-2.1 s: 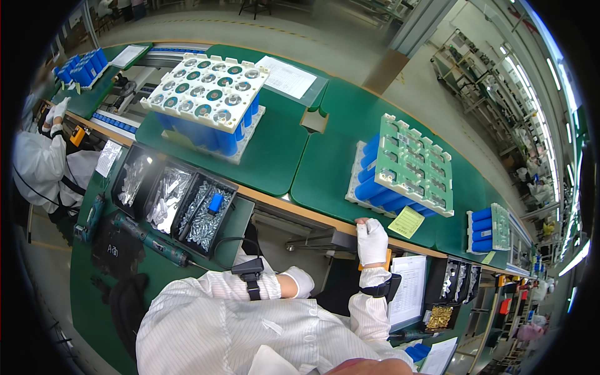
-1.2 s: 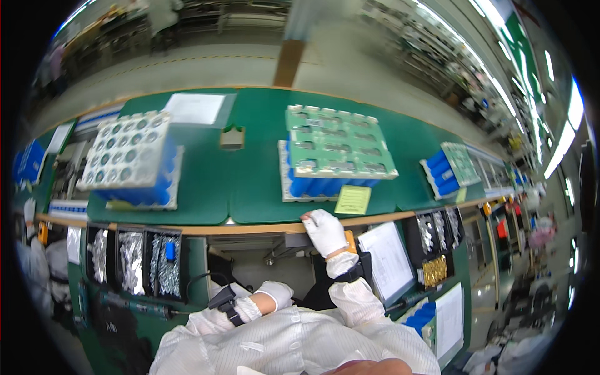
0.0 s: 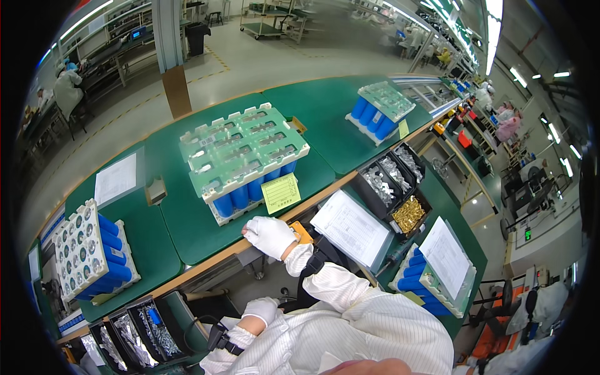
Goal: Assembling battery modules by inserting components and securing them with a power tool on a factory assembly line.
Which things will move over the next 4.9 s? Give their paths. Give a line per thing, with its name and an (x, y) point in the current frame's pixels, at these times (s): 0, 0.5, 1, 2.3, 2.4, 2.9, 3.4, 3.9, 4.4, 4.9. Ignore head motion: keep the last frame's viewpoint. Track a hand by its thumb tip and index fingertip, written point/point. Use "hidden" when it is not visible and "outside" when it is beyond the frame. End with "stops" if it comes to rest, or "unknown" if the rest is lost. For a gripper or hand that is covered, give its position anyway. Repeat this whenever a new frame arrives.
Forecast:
left hand: (282, 311)/(274, 307) (290, 301)/(286, 297) (293, 287)/(289, 282) (291, 284)/(288, 279) (292, 284)/(289, 279) (284, 284)/(280, 279) (281, 284)/(278, 279) (284, 284)/(282, 279) (287, 303)/(286, 296) (288, 302)/(280, 298)
right hand: (247, 233)/(250, 232) (262, 217)/(262, 217) (262, 210)/(265, 208) (259, 213)/(262, 214) (251, 223)/(248, 220) (257, 214)/(262, 212) (258, 214)/(264, 213) (258, 213)/(262, 212) (261, 216)/(262, 216) (258, 218)/(260, 219)

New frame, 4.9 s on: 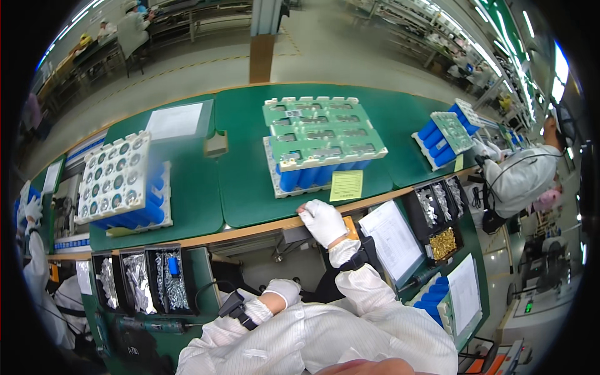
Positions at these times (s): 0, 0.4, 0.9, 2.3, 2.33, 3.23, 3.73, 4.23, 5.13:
printed form in clear plastic sleeve: (178, 121) (178, 121) (178, 121) (200, 115) (202, 115) (210, 198) (220, 200) (211, 214) (222, 210)
small blue stamp: (173, 266) (173, 266) (173, 266) (173, 266) (173, 266) (173, 266) (173, 266) (173, 266) (148, 266)
left hand: (299, 298)/(292, 292) (299, 298)/(291, 293) (299, 300)/(290, 294) (249, 302)/(247, 297) (247, 302)/(245, 298) (223, 254)/(218, 234) (229, 256)/(223, 239) (239, 249)/(235, 241) (245, 246)/(238, 235)
right hand: (302, 211)/(303, 212) (301, 212)/(303, 212) (299, 211)/(301, 212) (234, 130)/(238, 131) (235, 132)/(239, 132) (259, 237)/(262, 233) (264, 210)/(275, 194) (170, 258)/(163, 253) (148, 267)/(147, 256)

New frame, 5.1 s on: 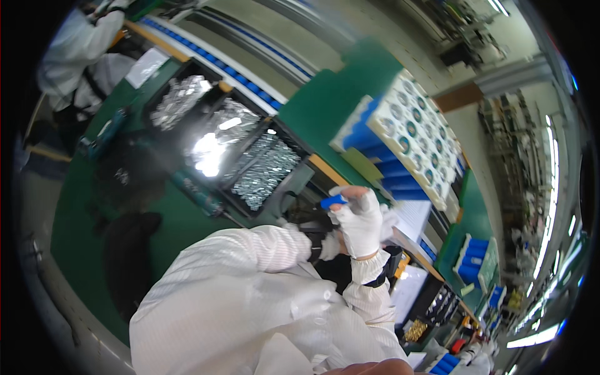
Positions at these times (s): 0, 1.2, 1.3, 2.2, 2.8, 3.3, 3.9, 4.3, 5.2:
printed form in clear plastic sleeve: (411, 217) (405, 213) (405, 213) (417, 208) (416, 226) (414, 221) (397, 243) (394, 267) hidden
small blue stamp: (332, 202) hidden hidden (430, 199) hidden hidden (421, 330) stops
left hand: (375, 239)/(381, 229) (376, 247)/(394, 230) (375, 248)/(394, 230) (377, 243)/(396, 230) (383, 249)/(394, 236) (386, 250)/(398, 238) (383, 228)/(374, 236) (381, 258)/(380, 257) (371, 213)/(379, 200)
right hand: (334, 204)/(345, 196) (425, 195)/(430, 190) (425, 195)/(429, 190) (433, 201)/(435, 198) (431, 322)/(432, 325) (405, 255)/(413, 238) (377, 283)/(389, 277) (391, 309)/(409, 301) (423, 246)/(449, 235)

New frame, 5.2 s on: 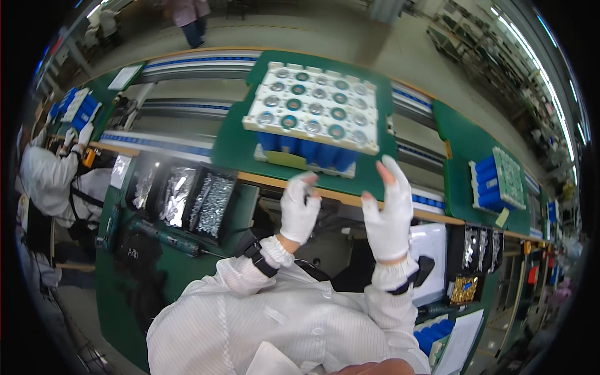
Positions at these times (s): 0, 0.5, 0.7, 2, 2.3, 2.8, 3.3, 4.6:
blue battery module with white cell holders: (312, 116) (316, 116) (330, 121) (345, 125) stops
black marker pen: hidden hidden hidden (374, 204) (377, 226) (433, 118) (431, 112) (368, 211)
left hand: (316, 196)/(315, 181) (293, 168)/(257, 146) (304, 174)/(274, 148) (324, 205)/(318, 176) (348, 236)/(344, 229) (340, 208)/(342, 222) (334, 203)/(339, 216) (340, 212)/(340, 232)
right hand: (371, 195)/(384, 167) (344, 143)/(342, 133) (363, 144)/(360, 134) (389, 219)/(391, 213) (378, 218)/(377, 224) (429, 110)/(421, 110) (428, 104)/(418, 105) (358, 209)/(356, 216)

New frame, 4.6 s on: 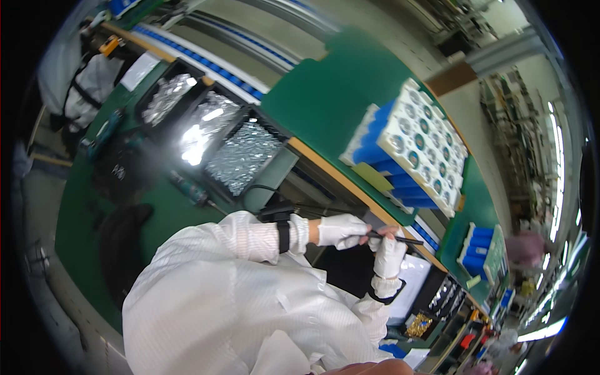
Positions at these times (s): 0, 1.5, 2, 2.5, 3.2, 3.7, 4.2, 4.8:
blue battery module with white cell holders: (412, 152) (396, 140) (393, 139) (395, 145) (410, 161) (417, 140) (414, 117) (417, 120)
left hand: (370, 226)/(361, 244) (349, 147)/(344, 134) (358, 93)/(360, 96) (359, 183)/(360, 130) (370, 132)/(367, 129) (375, 123)/(372, 123) (373, 116)/(367, 116) (365, 108)/(359, 107)
right hand: (387, 233)/(379, 235) (422, 157)/(418, 148) (422, 159)/(408, 159) (422, 145)/(413, 137) (435, 207)/(428, 195) (467, 164)/(454, 157) (455, 127)/(448, 135) (428, 162)/(425, 160)

